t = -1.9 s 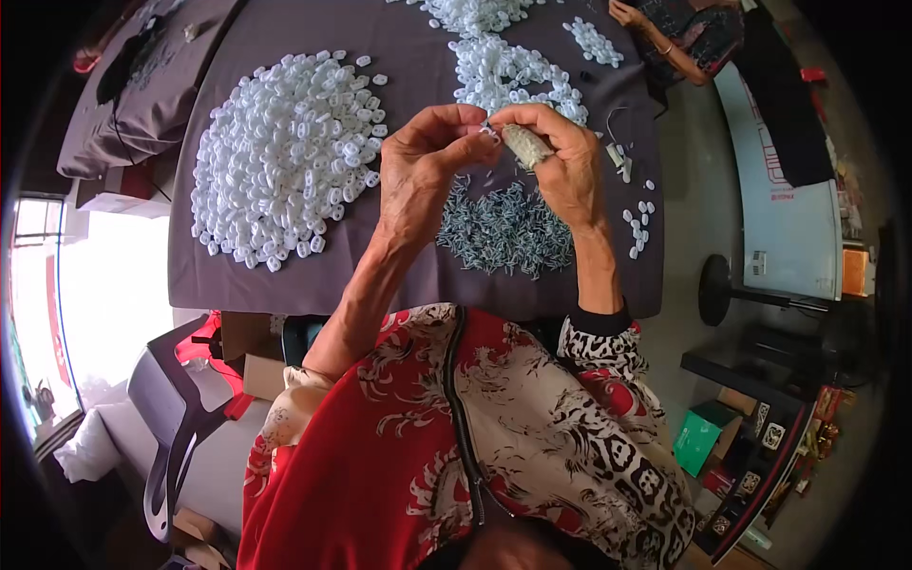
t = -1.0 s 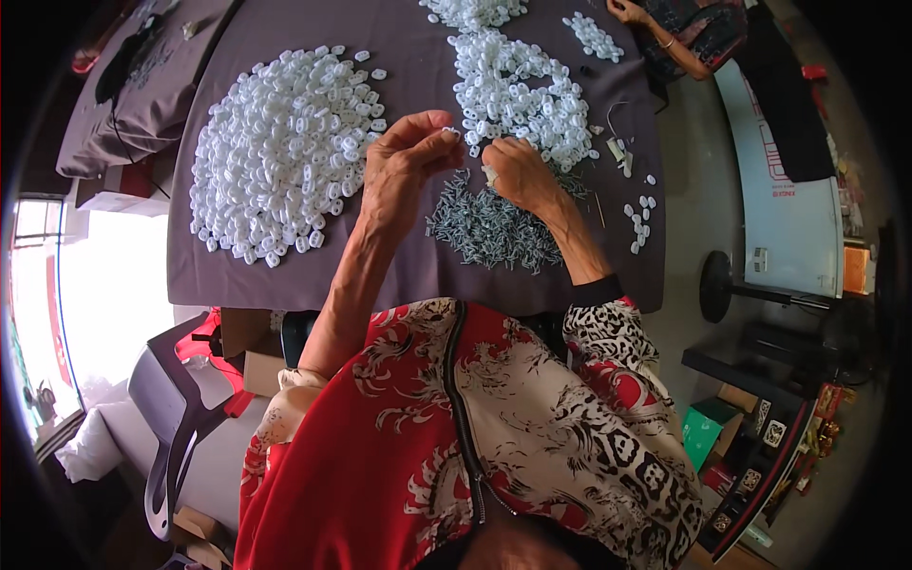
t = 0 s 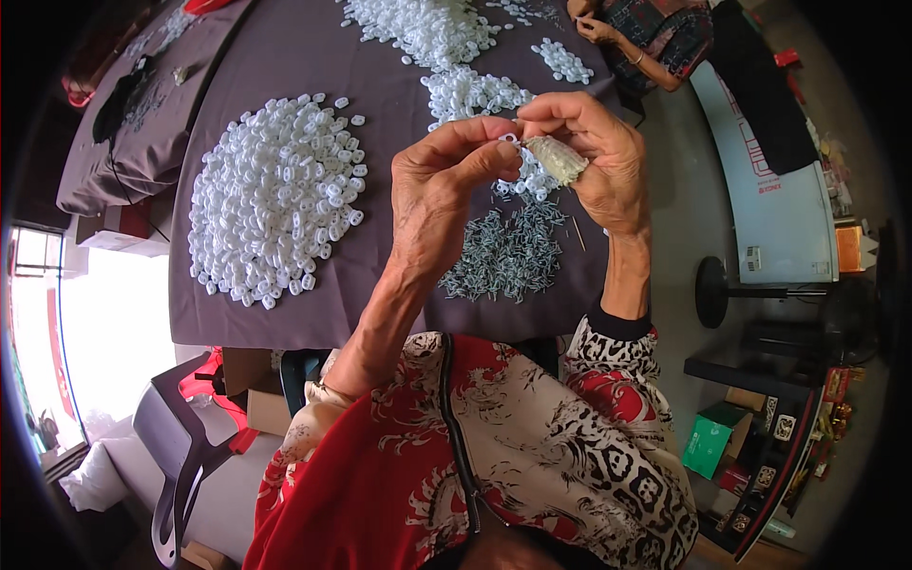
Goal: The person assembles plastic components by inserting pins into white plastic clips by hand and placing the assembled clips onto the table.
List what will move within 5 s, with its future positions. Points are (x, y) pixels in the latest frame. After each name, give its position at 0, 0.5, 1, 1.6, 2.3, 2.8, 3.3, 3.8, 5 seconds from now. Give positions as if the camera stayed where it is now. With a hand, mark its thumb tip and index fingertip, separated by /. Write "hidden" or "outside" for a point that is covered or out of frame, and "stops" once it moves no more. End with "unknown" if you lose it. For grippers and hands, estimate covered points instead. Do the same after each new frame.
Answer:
small white plastic clip: (509, 138) (511, 144) (507, 143) (488, 132) (424, 109) (427, 112) (465, 132) (455, 128) (471, 136)
grey metal pin: (519, 141) (521, 146) (510, 139) (497, 133) (429, 111) (432, 112) (471, 134) (464, 126) (479, 132)
oval white plastic clip: hidden hidden hidden hidden hidden (466, 180) (507, 131) (476, 141) (495, 115)
left hand: (506, 146)/(509, 133) (511, 153)/(511, 138) (503, 150)/(502, 139) (486, 137)/(487, 127) (424, 115)/(426, 105) (415, 113)/(419, 108) (454, 131)/(457, 126) (448, 129)/(453, 124) (465, 141)/(468, 129)
right hand: (538, 146)/(525, 110) (535, 148)/(525, 119) (528, 142)/(505, 119) (520, 139)/(502, 123) (488, 134)/(475, 120) (480, 178)/(471, 173) (519, 140)/(505, 133) (506, 150)/(494, 127) (513, 119)/(505, 109)

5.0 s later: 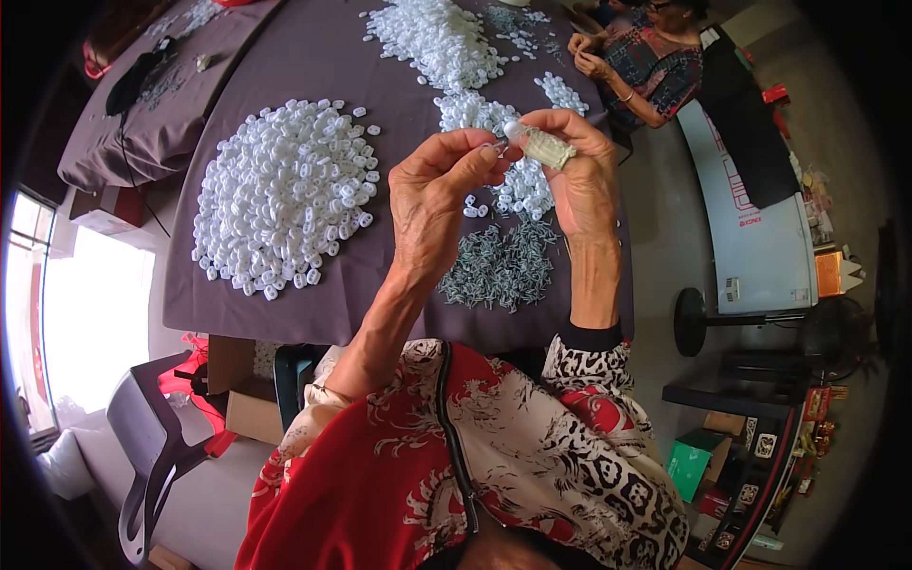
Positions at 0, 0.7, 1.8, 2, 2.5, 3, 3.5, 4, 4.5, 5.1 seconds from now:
oval white plastic clip: (514, 131) (505, 128) (501, 136) (501, 135) (500, 132) (497, 141) (496, 146) (499, 151) (495, 151) (503, 156)
left hand: (488, 149)/(490, 141) (489, 150)/(487, 139) (495, 151)/(493, 142) (498, 155)/(490, 142) (493, 152)/(491, 144) (495, 154)/(488, 140) (494, 157)/(492, 152) (494, 159)/(496, 160) (476, 149)/(489, 156) (492, 156)/(499, 160)
right hand: (529, 135)/(523, 126) (528, 141)/(517, 121) (526, 145)/(512, 124) (526, 147)/(512, 126) (527, 144)/(516, 122) (516, 149)/(508, 132) (519, 154)/(507, 139) (515, 156)/(507, 145) (516, 173)/(504, 140) (518, 171)/(510, 148)

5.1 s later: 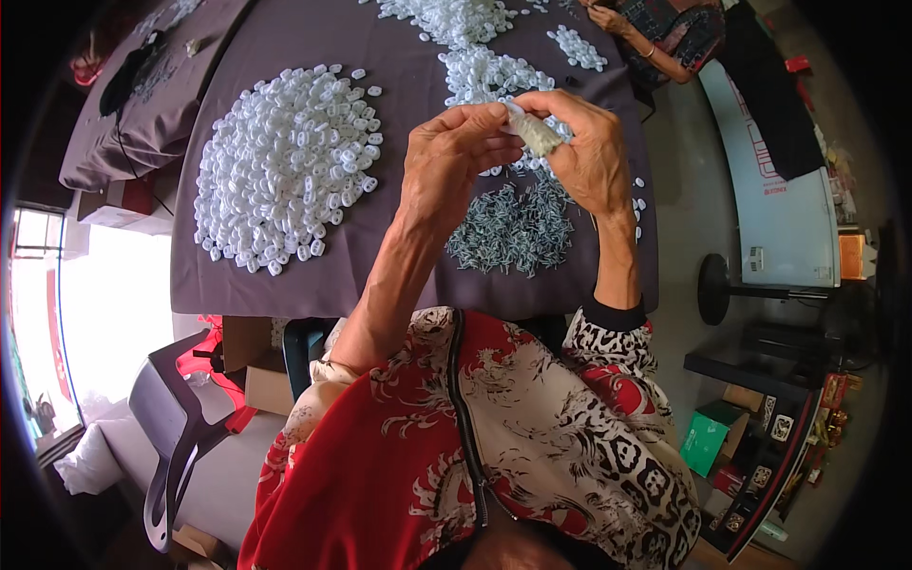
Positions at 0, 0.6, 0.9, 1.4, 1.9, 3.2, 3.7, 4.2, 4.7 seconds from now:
left hand: (498, 109)/(507, 114) (510, 122)/(512, 126) (504, 119)/(510, 123) (506, 121)/(511, 124) (507, 120)/(511, 125) (500, 109)/(508, 121) stops
right hand: (528, 125)/(519, 99) (531, 115)/(523, 104) (539, 105)/(528, 99) (534, 105)/(523, 100) (531, 112)/(522, 106) (537, 142)/(519, 102) (543, 141)/(521, 100) stops

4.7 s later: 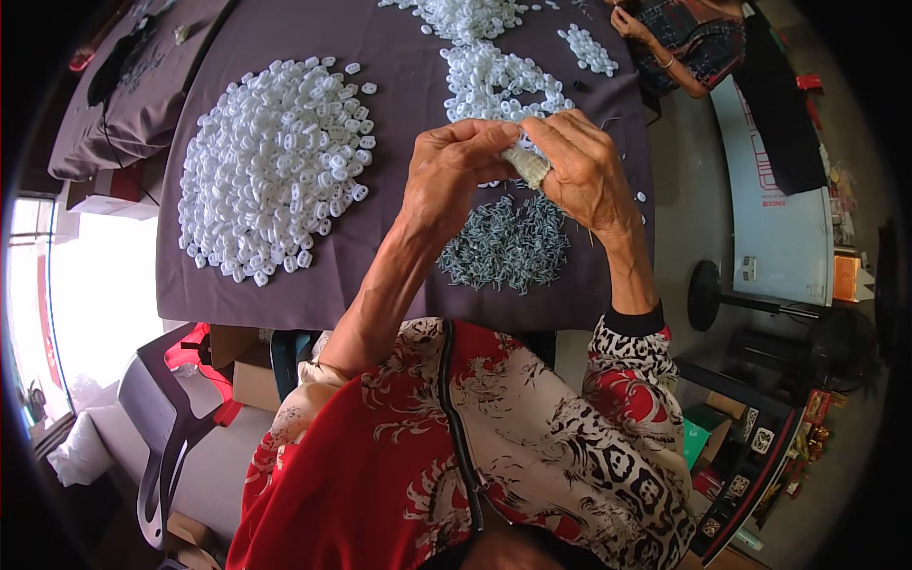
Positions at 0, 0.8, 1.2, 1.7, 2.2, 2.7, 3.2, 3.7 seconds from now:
small white plastic clip: hidden hidden (482, 170) (489, 158) (483, 152) (475, 154) (467, 156) (500, 178)
left hand: (508, 128)/(515, 136) (344, 104)/(341, 101) (315, 147)/(306, 133) (475, 160)/(474, 157) (481, 153)/(482, 157) (451, 157)/(452, 160) (459, 157)/(462, 157) (491, 170)/(497, 179)
right hand: (547, 154)/(529, 122) (520, 164)/(517, 152) (500, 170)/(483, 158) (498, 163)/(496, 157) (500, 152)/(490, 142) (508, 187)/(515, 185) (516, 185)/(521, 182) (515, 177)/(517, 168)

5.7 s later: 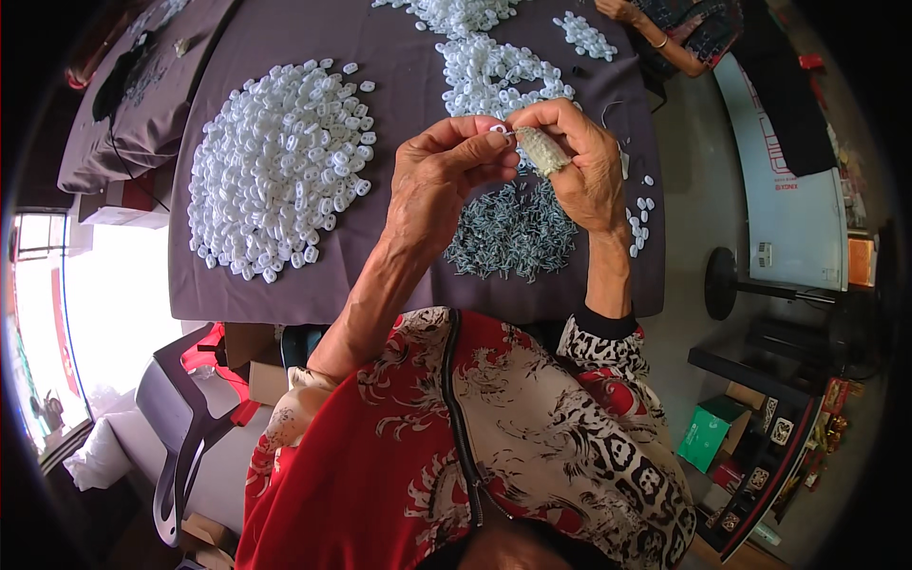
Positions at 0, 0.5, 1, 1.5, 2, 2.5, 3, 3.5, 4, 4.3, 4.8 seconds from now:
small white plastic clip: (499, 130) (497, 129) (476, 111) (484, 110) (466, 77) (454, 83) (474, 95) (491, 95) (489, 97) (492, 106) (482, 111)
grey metal pin: (510, 133) (507, 131) (486, 112) (493, 114) (491, 108) (488, 103) (484, 97) (503, 97) (501, 99) (506, 107) (497, 113)
oval white plastic clip: hidden hidden hidden hidden hidden (511, 158) (503, 110) (525, 114) (529, 107) (533, 114) (522, 122)
left hand: (496, 131)/(500, 131) (497, 131)/(499, 130) (476, 114)/(483, 111) (483, 115)/(487, 110) (465, 81)/(468, 79) (452, 87)/(455, 86) (471, 96)/(477, 97) (492, 95)/(495, 96) (492, 100)/(492, 99) (494, 108)/(495, 108) (485, 113)/(485, 112)
right hand: (529, 140)/(521, 128) (529, 137)/(519, 124) (515, 118)/(500, 101) (509, 113)/(499, 103) (524, 136)/(511, 120) (512, 165)/(517, 161) (525, 125)/(515, 99) (541, 127)/(533, 101) (532, 120)/(530, 91) (540, 129)/(533, 96) (537, 139)/(520, 101)

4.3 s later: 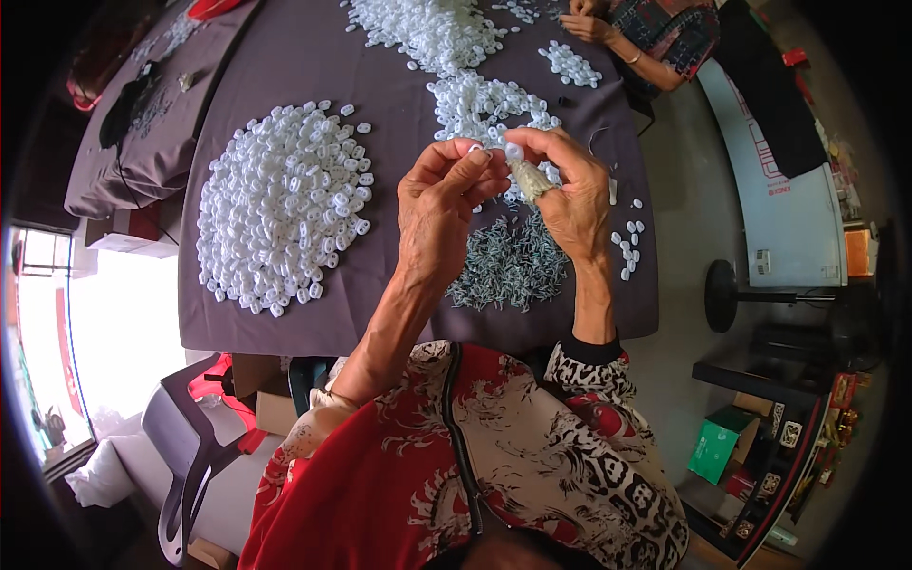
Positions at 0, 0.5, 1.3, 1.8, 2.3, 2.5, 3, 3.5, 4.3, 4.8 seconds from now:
oval white plastic clip: (514, 152) (504, 162) (506, 167) (504, 152) (495, 149) (496, 149) (491, 145) (492, 142) (494, 139) (483, 140)
right hand: (522, 166)/(514, 136) (519, 176)/(501, 142) (513, 176)/(508, 160) (515, 156)/(503, 142) (510, 149)/(498, 135) (514, 149)/(503, 134) (514, 147)/(500, 131) (510, 148)/(498, 129) (514, 142)/(498, 125) (501, 147)/(491, 130)

